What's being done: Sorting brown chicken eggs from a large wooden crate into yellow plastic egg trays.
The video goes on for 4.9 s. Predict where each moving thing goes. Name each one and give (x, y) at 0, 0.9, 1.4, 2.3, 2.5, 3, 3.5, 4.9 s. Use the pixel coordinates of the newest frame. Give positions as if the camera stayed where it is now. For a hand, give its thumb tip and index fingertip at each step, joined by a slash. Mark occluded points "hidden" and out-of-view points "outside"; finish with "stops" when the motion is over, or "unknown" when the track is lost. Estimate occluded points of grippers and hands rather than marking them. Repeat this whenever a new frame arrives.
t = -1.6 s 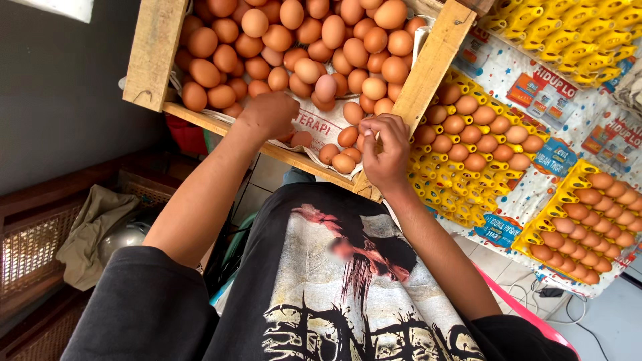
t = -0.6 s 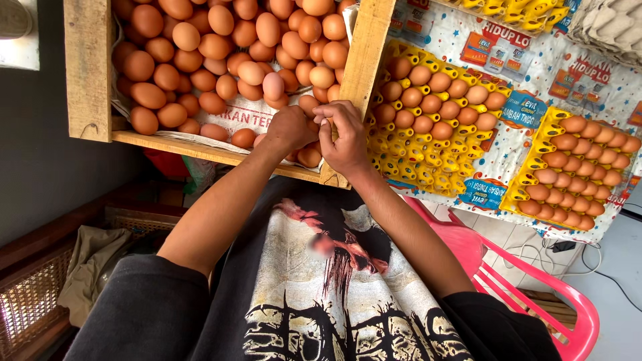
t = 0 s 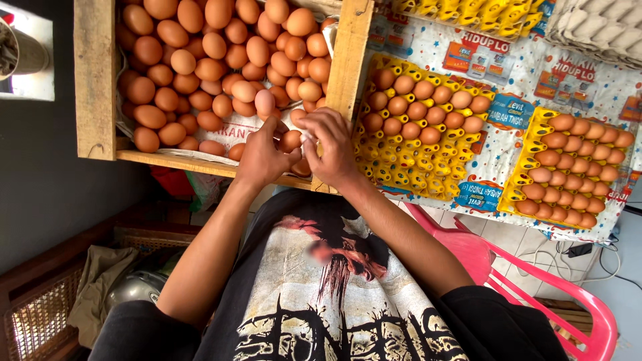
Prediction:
brown egg: (290, 141) (404, 170) (440, 147) (432, 142) (433, 142) (435, 143) stops
left hand: (298, 152)/(287, 134) (394, 174)/(400, 161) (358, 159)/(355, 155) (361, 156)/(356, 156) (361, 157)/(356, 155) (362, 156)/(358, 154) (350, 144)/(346, 141) (303, 148)/(307, 126)
right hand: (306, 135)/(296, 121) (399, 172)/(399, 156) (429, 154)/(445, 137) (428, 151)/(434, 136) (428, 152)/(433, 137) (431, 153)/(437, 134) (380, 145)/(378, 135) (312, 147)/(308, 149)

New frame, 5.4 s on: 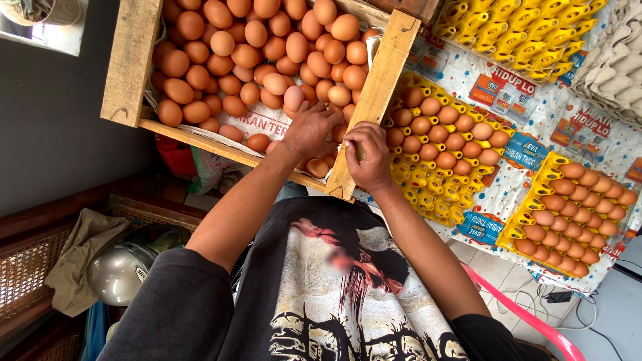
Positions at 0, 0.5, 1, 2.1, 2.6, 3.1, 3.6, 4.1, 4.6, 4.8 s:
brown egg: hidden (333, 127) (327, 127) (448, 195) (483, 177) (475, 171) (472, 170) (479, 172) (488, 170) (488, 170)
left hand: (333, 146)/(338, 123) (330, 142)/(330, 118) (332, 143)/(321, 113) (438, 174)/(437, 175) (397, 186)/(405, 174) (385, 189)/(397, 173) (385, 188)/(397, 173) (392, 192)/(404, 176) (369, 155)/(366, 154) (306, 122)/(306, 116)
right hand: (348, 139)/(345, 139) (348, 139)/(346, 139) (354, 138)/(351, 128) (434, 206)/(442, 181) (470, 181)/(488, 168) (463, 179)/(476, 163) (461, 178)/(473, 163) (467, 183)/(480, 165) (392, 163)/(392, 152) (352, 156)/(352, 149)

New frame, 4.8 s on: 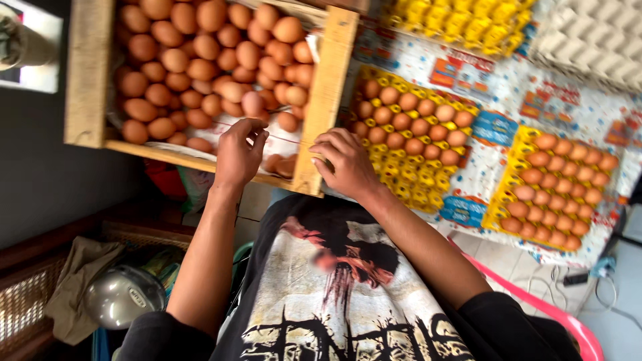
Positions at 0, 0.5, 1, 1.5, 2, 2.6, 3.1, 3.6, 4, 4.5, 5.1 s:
brown egg: (286, 168) (286, 168) (296, 169) (295, 149) (351, 154) (381, 162) (372, 150) (351, 149) stops
left hand: (266, 132)/(265, 126) (268, 157)/(271, 145) (294, 178)/(304, 167) (293, 168)/(304, 144) (341, 170)/(361, 144) (359, 155)/(356, 155) (335, 168)/(335, 161) (336, 168)/(339, 160) (334, 164)/(339, 146) (331, 164)/(335, 131) (318, 159)/(323, 136)
right hand: (313, 159)/(312, 151) (312, 149)/(309, 146) (316, 147)/(313, 146) (318, 147)/(317, 142) (340, 166)/(353, 140) (362, 176)/(378, 150) (362, 159)/(376, 139) (350, 158)/(350, 142) (354, 155)/(350, 145) (354, 153)/(352, 142) (339, 154)/(329, 143)

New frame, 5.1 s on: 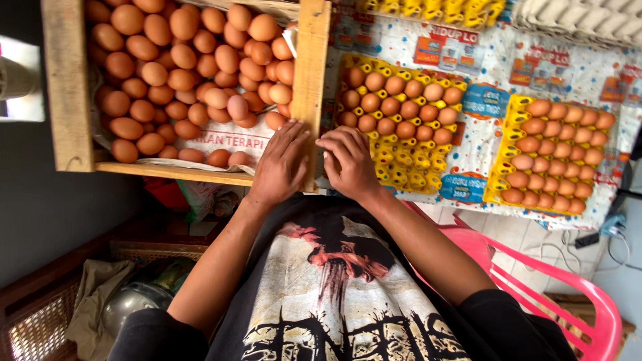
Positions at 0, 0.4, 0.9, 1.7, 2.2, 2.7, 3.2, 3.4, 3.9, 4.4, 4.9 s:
brown egg: (275, 120) (275, 120) hidden hidden (330, 152) (365, 157) (379, 150) (373, 149) (359, 150) (363, 148) (368, 150)
left hand: (308, 157)/(310, 133) (224, 149)/(227, 138) (282, 144)/(284, 128) (287, 144)/(296, 132) (328, 165)/(340, 141) (360, 168)/(372, 145) (343, 156)/(343, 152) (341, 163)/(340, 158) (341, 161)/(338, 158) (345, 161)/(340, 159) (338, 151)/(332, 151)
right hand: (327, 150)/(316, 141) (284, 167)/(275, 164) (294, 164)/(286, 162) (318, 166)/(314, 163) (331, 161)/(337, 137) (349, 164)/(358, 143) (367, 157)/(379, 138) (365, 156)/(373, 136) (356, 157)/(357, 142) (359, 156)/(361, 141) (356, 147)/(356, 141)

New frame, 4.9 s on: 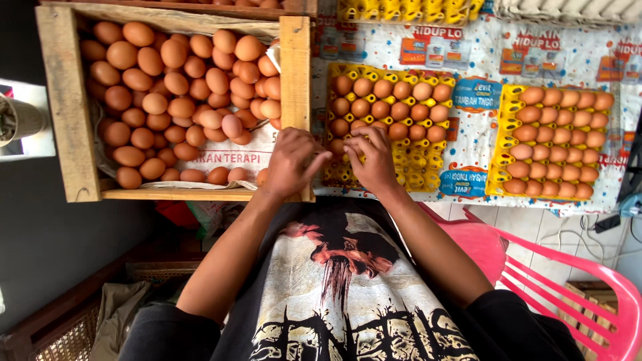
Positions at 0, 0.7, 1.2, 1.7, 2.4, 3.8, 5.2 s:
brown egg: hidden hidden hidden (294, 166) (335, 162) (376, 161) (365, 153)
left hand: (327, 152)/(322, 152) (299, 172)/(297, 162) (307, 180)/(299, 171) (296, 183)/(294, 163) (335, 177)/(341, 146) (345, 175)/(346, 167) (346, 182)/(349, 177)
right hand: (347, 146)/(346, 140) (306, 153)/(296, 148) (315, 157)/(306, 150) (319, 157)/(311, 149) (334, 170)/(340, 150) (363, 170)/(372, 151) (362, 162)/(364, 146)

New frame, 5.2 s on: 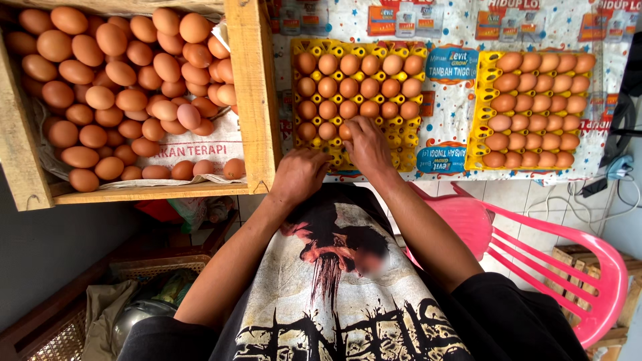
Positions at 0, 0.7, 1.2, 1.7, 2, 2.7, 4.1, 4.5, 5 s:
brown egg: (346, 131) (333, 148) stops
brown egg: (183, 169) hidden hidden hidden (188, 153) (337, 175) (345, 132) (350, 137) (357, 145)
left hand: (327, 163)/(330, 158) (188, 151)/(189, 143) (201, 162)/(205, 151) (205, 168)/(201, 155) (202, 156)/(212, 145) (338, 186)/(341, 159) (317, 186)/(312, 168) (322, 191)/(317, 171) (323, 198)/(325, 183)
right hand: (345, 141)/(346, 122) (262, 161)/(255, 152) (258, 166)/(254, 156) (266, 160)/(262, 149) (268, 157)/(262, 143) (342, 164)/(332, 158) (344, 142)/(343, 124) (349, 147)/(349, 128) (352, 157)/(356, 152)

